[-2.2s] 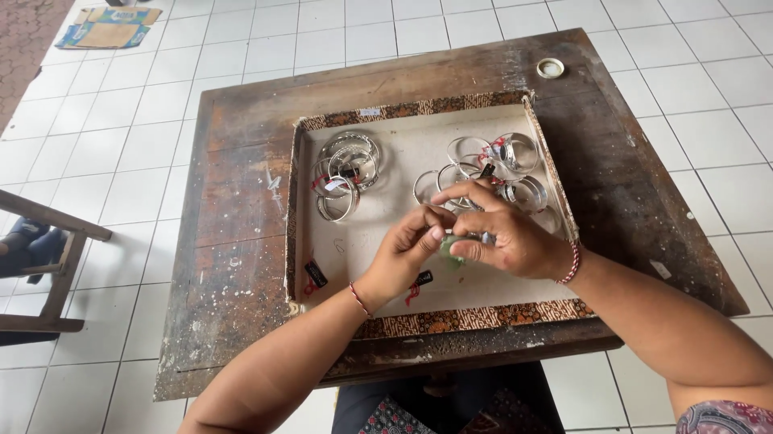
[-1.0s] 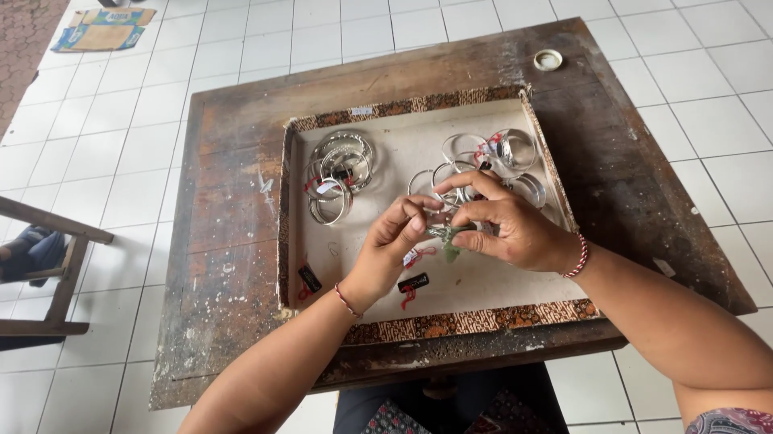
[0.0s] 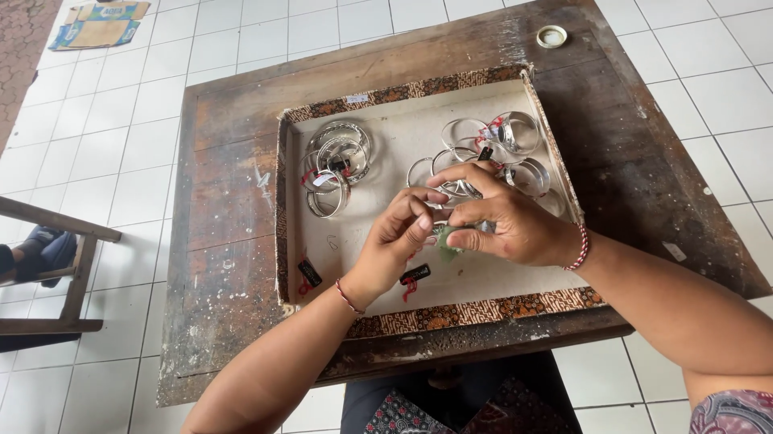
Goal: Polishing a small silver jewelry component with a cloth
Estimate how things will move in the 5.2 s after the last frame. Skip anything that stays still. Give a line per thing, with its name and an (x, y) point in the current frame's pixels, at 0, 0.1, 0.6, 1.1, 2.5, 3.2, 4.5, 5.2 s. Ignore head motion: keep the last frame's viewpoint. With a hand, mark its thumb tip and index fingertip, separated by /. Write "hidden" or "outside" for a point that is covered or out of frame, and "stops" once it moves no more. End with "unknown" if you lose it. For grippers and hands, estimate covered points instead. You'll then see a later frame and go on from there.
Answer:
left hand: (425, 216)/(423, 230) (420, 212)/(420, 227) (418, 208)/(421, 222) (414, 206)/(419, 220) (432, 225)/(438, 236) (444, 229)/(439, 239) (419, 209)/(431, 197) (438, 221)/(444, 196)
right hand: (448, 239)/(458, 243) (450, 234)/(460, 239) (454, 227)/(462, 230) (452, 226)/(455, 227) (456, 231)/(463, 230) (450, 245)/(460, 246) (454, 228)/(451, 224) (440, 245)/(460, 242)

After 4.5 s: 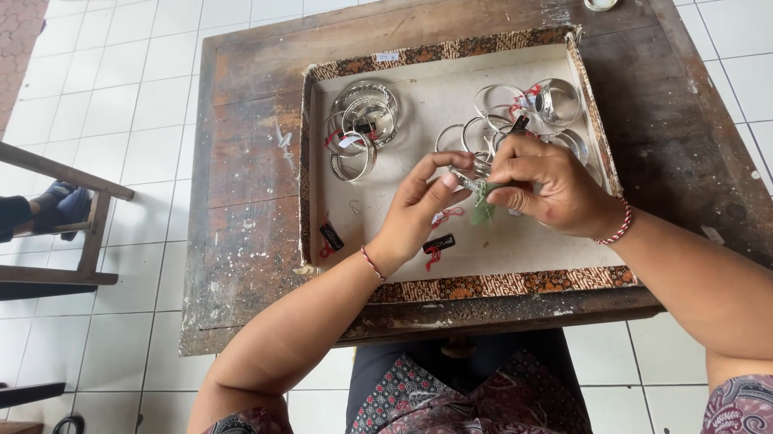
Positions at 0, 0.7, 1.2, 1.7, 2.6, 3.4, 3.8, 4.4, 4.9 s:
left hand: (454, 175)/(466, 165) (473, 189)/(480, 163) (463, 182)/(475, 167) (473, 193)/(482, 164) (472, 187)/(485, 167) (469, 179)/(484, 159) (464, 175)/(480, 159) (472, 185)/(485, 173) (470, 182)/(480, 180)
right hand: (489, 197)/(485, 193) (473, 213)/(493, 212) (473, 212)/(483, 204) (467, 219)/(477, 212) (473, 204)/(487, 209) (472, 207)/(484, 210) (471, 205)/(485, 207) (478, 201)/(495, 212) (479, 196)/(483, 207)

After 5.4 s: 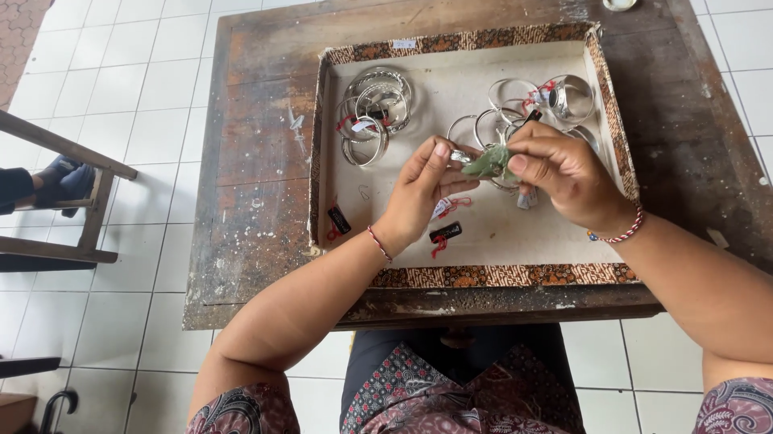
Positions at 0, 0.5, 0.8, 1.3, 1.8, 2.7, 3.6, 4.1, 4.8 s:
silver bangle with a red-string tag: (465, 159) (467, 175) (464, 170) (470, 176) (470, 173) (492, 188) (493, 178) (483, 168) (490, 176)
small green polishing cloth: (492, 164) (488, 191) (486, 191) (489, 193) (492, 187) (494, 159) (497, 150) (499, 165) (503, 145)
left hand: (440, 147)/(454, 162) (480, 175)/(484, 168) (469, 166)/(473, 161) (478, 175)/(486, 167) (471, 171)/(483, 159) (492, 196)/(476, 131) (496, 203)/(476, 127) (489, 190)/(479, 129) (497, 203)/(486, 137)
right hand: (513, 162)/(497, 165) (486, 194)/(502, 195) (488, 191)/(489, 188) (485, 192)/(498, 192) (489, 182)/(505, 191) (503, 156)/(509, 150) (513, 153)/(519, 136) (500, 165)/(498, 156) (506, 163)/(500, 163)

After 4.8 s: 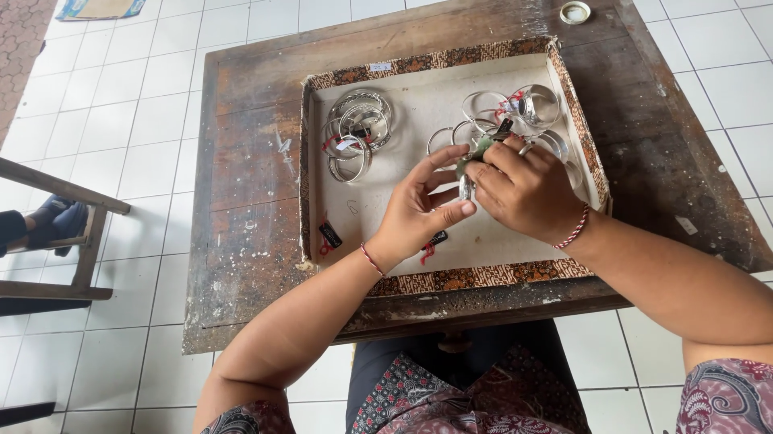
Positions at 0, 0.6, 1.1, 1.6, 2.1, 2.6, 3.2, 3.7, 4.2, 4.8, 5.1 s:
silver bangle with a red-string tag: (466, 183) (462, 184) (466, 188) (460, 183) (466, 188) (462, 188) (454, 180) (456, 177) (457, 175) (448, 168) (441, 170)
small green polishing cloth: (476, 154) (456, 178) (456, 182) (451, 180) (453, 183) (476, 208) (456, 170) (467, 180) (471, 178) (440, 177) (455, 159)
left hand: (475, 208)/(460, 148) (475, 205)/(458, 147) (475, 208)/(465, 153) (472, 200)/(459, 146) (477, 208)/(466, 151) (481, 220)/(475, 157) (463, 202)/(451, 147) (466, 205)/(450, 144) (468, 202)/(455, 143) (459, 192)/(442, 142) (450, 181)/(442, 145)
right hand: (480, 171)/(474, 171) (466, 194)/(466, 194) (473, 188)/(456, 178) (476, 192)/(460, 187) (475, 188)/(454, 177) (493, 214)/(460, 203) (472, 181)/(472, 177) (481, 180)/(476, 180) (482, 175)/(470, 168) (467, 202)/(454, 192) (476, 170)/(458, 166)

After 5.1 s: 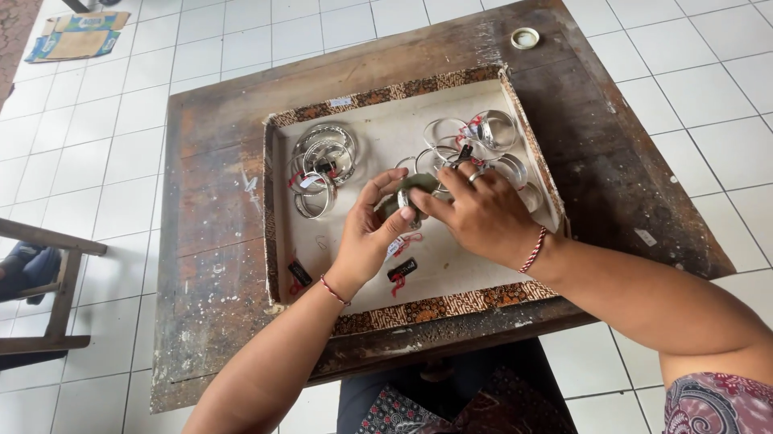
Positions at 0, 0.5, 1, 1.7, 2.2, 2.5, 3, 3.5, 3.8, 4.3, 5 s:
silver bangle with a red-string tag: (405, 199) (406, 201) (405, 194) (408, 200) (424, 215) (419, 209) (413, 215) (404, 222) (413, 209) (420, 212) (421, 198)
small green polishing cloth: (417, 188) (414, 198) (387, 213) (402, 193) (412, 226) (405, 220) (408, 200) (413, 198) (429, 223) (415, 226) (430, 209)
left hand: (413, 210)/(405, 174) (411, 216)/(402, 179) (410, 213)/(393, 164) (417, 217)/(405, 169) (438, 242)/(423, 182) (432, 232)/(415, 180) (417, 216)/(417, 180) (394, 205)/(416, 189) (419, 224)/(413, 181) (435, 241)/(423, 182) (430, 224)/(419, 175)
right hand: (438, 197)/(420, 194) (440, 225)/(418, 212) (428, 232)/(410, 217) (440, 200)/(416, 187) (448, 231)/(425, 221) (437, 230)/(419, 227) (439, 202)/(421, 194) (435, 206)/(414, 196) (441, 230)/(414, 210) (447, 226)/(422, 219) (450, 207)/(430, 199)

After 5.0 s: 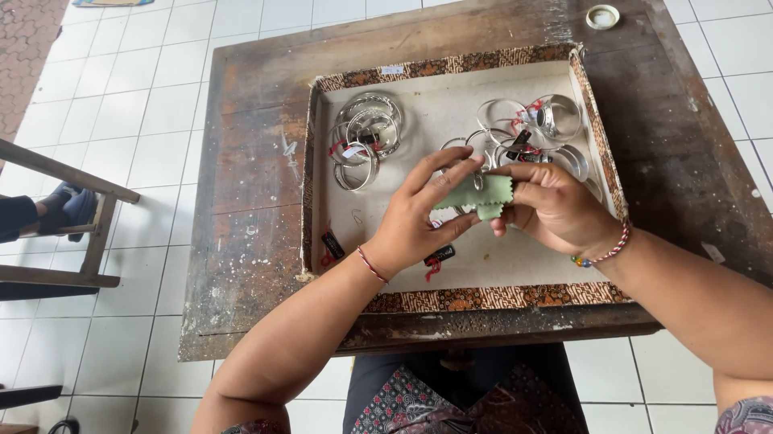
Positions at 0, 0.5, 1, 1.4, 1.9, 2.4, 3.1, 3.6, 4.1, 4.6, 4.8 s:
silver bangle with a red-string tag: (477, 181) (479, 189) (478, 179) (466, 192) (468, 196) (469, 200) (466, 196) (473, 200) (477, 203) stops
small green polishing cloth: (478, 194) (471, 204) (474, 204) (478, 219) (479, 218) (497, 182) (485, 185) (489, 212) (496, 222) (491, 222) (484, 230)
left hand: (482, 210)/(481, 156) (485, 213)/(488, 161) (484, 213)/(475, 142) (454, 188)/(466, 173) (456, 191)/(466, 187) (470, 203)/(469, 191) (468, 199)/(465, 191) (467, 203)/(468, 200) (459, 196)/(471, 204) (461, 196)/(467, 213) (477, 204)/(475, 214)
right hand: (501, 195)/(480, 183) (488, 194)/(480, 189) (490, 181)/(486, 184) (485, 188)/(485, 204) (495, 181)/(483, 196) (518, 161)/(495, 166) (499, 179)/(483, 179) (492, 196)/(493, 199) (504, 198)/(501, 207) (486, 211)/(490, 210) (474, 219)/(485, 219)

